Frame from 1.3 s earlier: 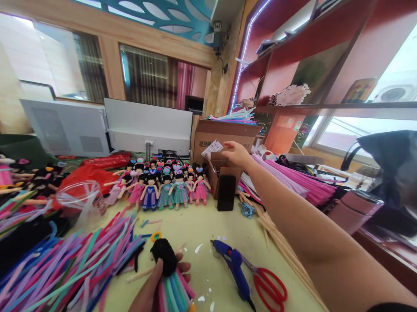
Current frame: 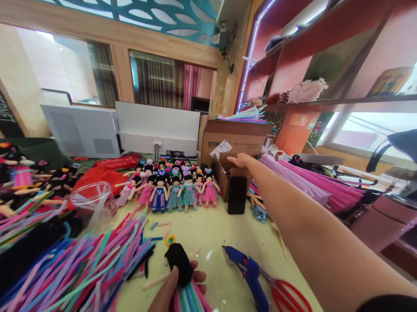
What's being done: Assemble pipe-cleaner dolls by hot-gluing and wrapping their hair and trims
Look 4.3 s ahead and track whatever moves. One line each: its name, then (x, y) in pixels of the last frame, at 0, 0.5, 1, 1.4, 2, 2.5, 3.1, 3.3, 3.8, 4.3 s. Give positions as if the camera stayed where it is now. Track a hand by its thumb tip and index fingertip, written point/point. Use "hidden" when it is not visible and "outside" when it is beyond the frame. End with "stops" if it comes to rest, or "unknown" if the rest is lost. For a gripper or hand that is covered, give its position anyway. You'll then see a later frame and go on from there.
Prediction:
pipe-cleaner doll with black hair and rainbow skirt: (186, 281) (188, 282) outside outside (210, 307) (210, 310) (209, 280) (202, 290) (208, 297) (205, 294)
right hand: (228, 153)/(232, 154) (219, 211)/(212, 210) (221, 304)/(211, 288) (223, 275)/(222, 282) (236, 279)/(238, 290) (223, 296)/(229, 305) (218, 302)/(223, 276) (217, 311)/(217, 283) (210, 307)/(205, 285) (208, 302)/(202, 285)

